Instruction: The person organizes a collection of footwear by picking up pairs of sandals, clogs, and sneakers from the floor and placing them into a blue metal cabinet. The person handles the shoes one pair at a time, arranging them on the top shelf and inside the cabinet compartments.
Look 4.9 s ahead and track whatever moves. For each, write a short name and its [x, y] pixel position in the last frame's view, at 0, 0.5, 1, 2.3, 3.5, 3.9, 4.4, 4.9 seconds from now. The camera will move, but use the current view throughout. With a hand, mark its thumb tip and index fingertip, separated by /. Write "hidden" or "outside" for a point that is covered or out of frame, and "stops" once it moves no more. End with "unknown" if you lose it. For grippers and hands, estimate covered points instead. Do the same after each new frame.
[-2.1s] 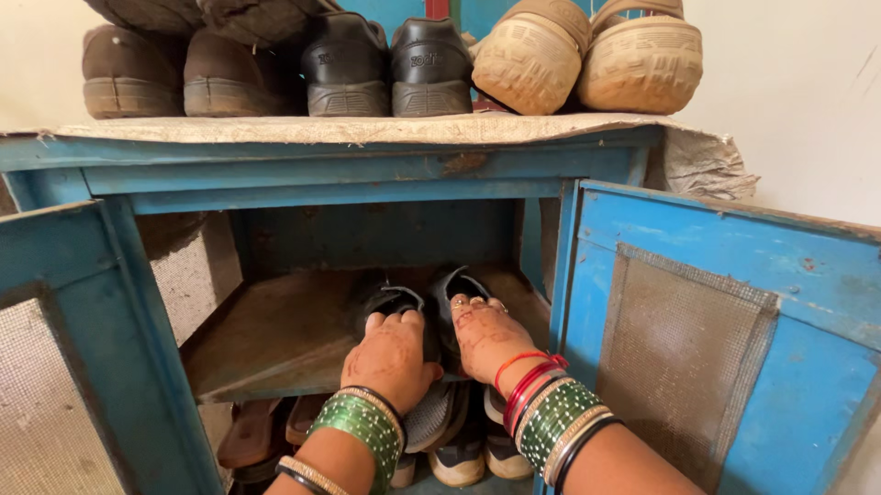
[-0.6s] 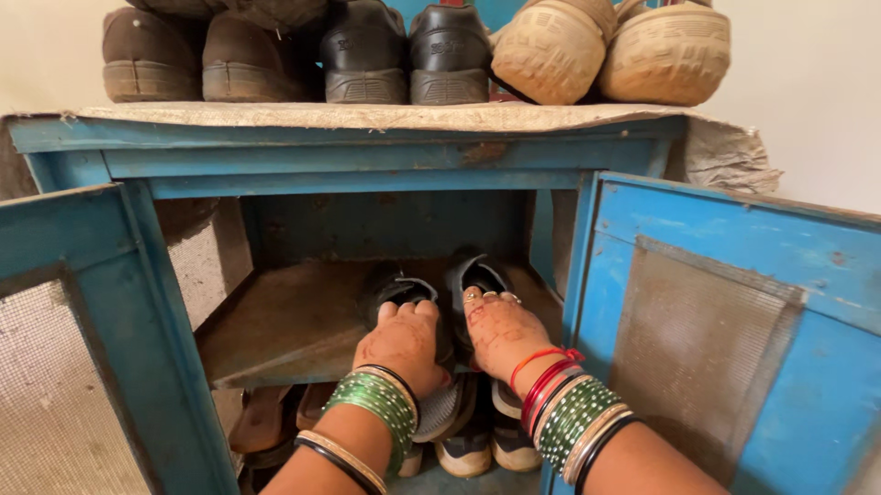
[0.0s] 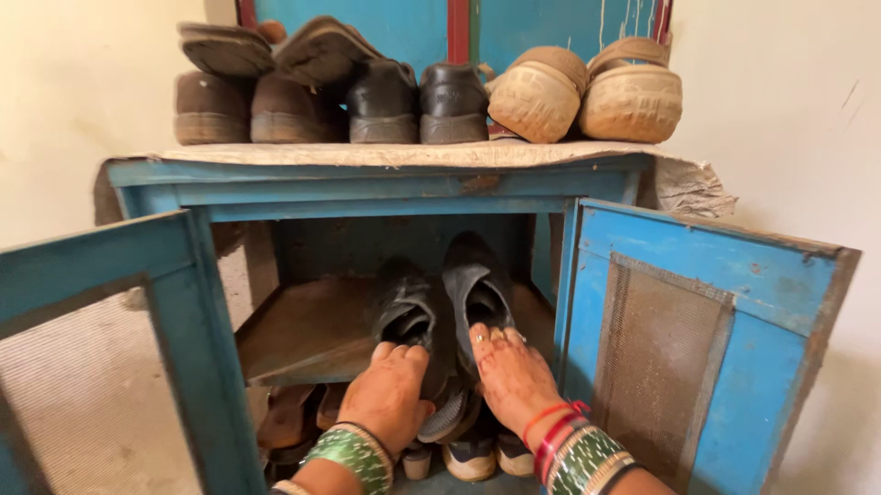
dark grey lace-up shoe: [407, 319] [255, 484] hidden hidden outside outside outside outside
dark grey lace-up shoe: [476, 292] [425, 406] outside outside outside outside outside outside
left hand: [430, 409]/[421, 364] [309, 479]/[286, 426] outside unknown
right hand: [485, 371]/[480, 337] [420, 451]/[440, 339] outside/[204, 421] outside outside outside outside outside

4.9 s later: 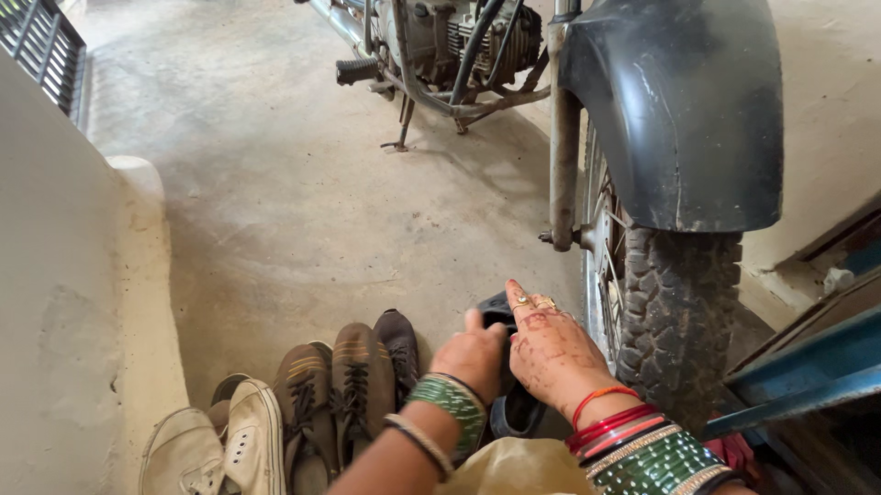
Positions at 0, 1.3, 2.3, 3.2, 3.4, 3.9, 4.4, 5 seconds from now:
brown sneaker with yellow stripes: [306, 406] [315, 394] [316, 397] [362, 391] [342, 372] [346, 390] [335, 370] [328, 382]
brown sneaker with yellow stripes: [361, 388] [361, 388] [370, 400] [386, 359] [386, 344] [391, 371] [387, 381] [391, 384]
left hand: [490, 368]/[498, 343] [346, 409]/[320, 406] [367, 437]/[342, 442] [371, 362]/[364, 374] [353, 367]/[335, 359] [359, 390]/[340, 391] [334, 429]/[336, 422] [334, 450]/[307, 424]
right hand: [521, 334]/[516, 283] [447, 354]/[446, 301] [434, 363]/[433, 321] [409, 381]/[410, 332] [406, 360]/[423, 318] [401, 366]/[431, 329] [403, 397]/[423, 341] [406, 394]/[435, 347]

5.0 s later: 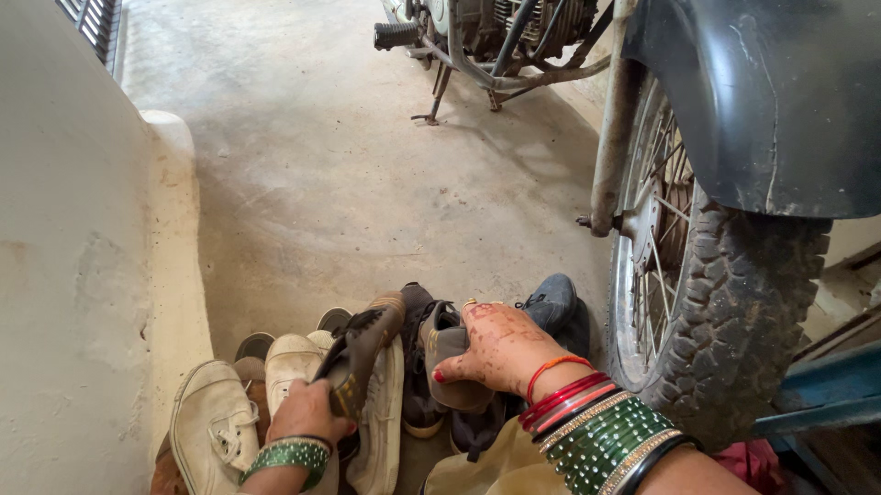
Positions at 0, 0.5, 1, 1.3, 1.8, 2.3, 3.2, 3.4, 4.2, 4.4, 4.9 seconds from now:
brown sneaker with yellow stripes: [358, 357] [367, 295] [370, 121] hidden hidden hidden outside outside outside outside outside
brown sneaker with yellow stripes: [449, 357] [457, 296] [625, 162] hidden hidden hidden outside outside outside outside outside
left hand: [354, 427]/[327, 398] [377, 346]/[332, 304] [455, 211]/[210, 95] unknown
right hand: [439, 376]/[468, 332] [451, 332]/[489, 296] [659, 164]/[710, 79] unknown

